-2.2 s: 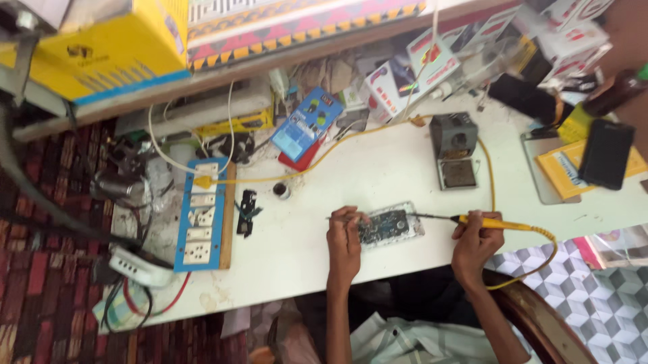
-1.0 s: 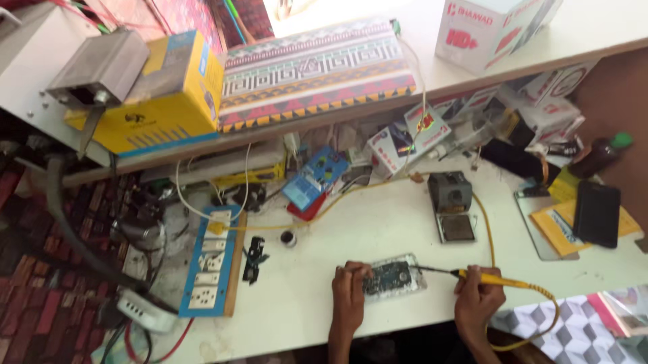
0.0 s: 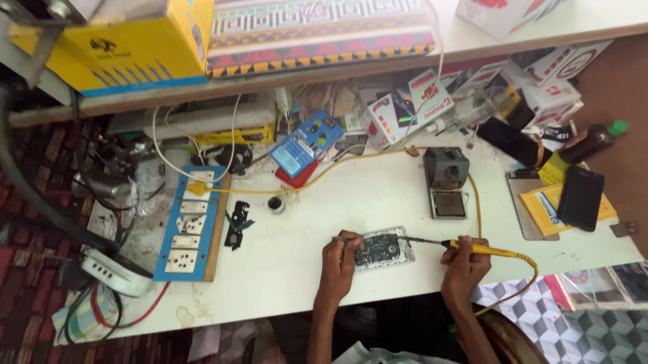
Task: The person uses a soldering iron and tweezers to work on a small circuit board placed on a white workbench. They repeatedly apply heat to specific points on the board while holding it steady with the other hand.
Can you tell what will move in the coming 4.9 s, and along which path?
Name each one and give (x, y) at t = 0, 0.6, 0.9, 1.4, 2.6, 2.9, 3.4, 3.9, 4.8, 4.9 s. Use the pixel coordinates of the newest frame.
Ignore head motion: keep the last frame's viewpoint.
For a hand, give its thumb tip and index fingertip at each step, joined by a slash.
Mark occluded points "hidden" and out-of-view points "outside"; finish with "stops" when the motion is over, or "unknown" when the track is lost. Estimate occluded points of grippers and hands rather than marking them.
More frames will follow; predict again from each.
yellow soldering iron: (465, 246) (461, 246) (455, 255) (449, 264) (450, 261) (451, 261) (456, 262) (452, 261) (450, 265) (449, 268)
right hand: (467, 237)/(460, 243) (461, 237)/(455, 243) (456, 244)/(453, 249) (444, 255)/(450, 258) (450, 252)/(453, 256) (450, 252)/(453, 256) (457, 252)/(457, 256) (455, 252)/(453, 255) (451, 257)/(453, 259) (449, 260)/(454, 263)

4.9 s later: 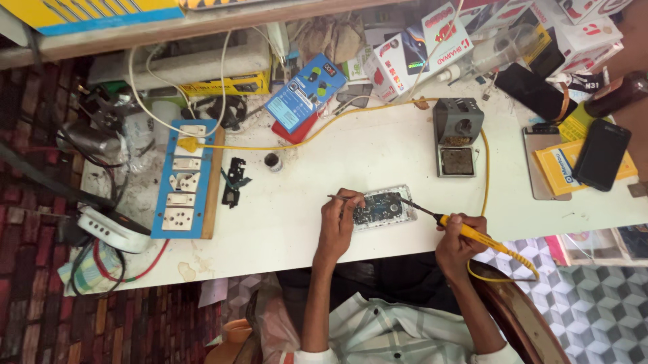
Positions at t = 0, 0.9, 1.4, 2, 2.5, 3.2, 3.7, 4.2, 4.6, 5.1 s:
yellow soldering iron: (455, 225) (459, 219) (460, 220) (461, 219) (461, 216) stops
right hand: (455, 218)/(459, 221) (460, 207)/(460, 215) (463, 209)/(463, 216) (464, 208)/(462, 216) (464, 207)/(461, 210) stops

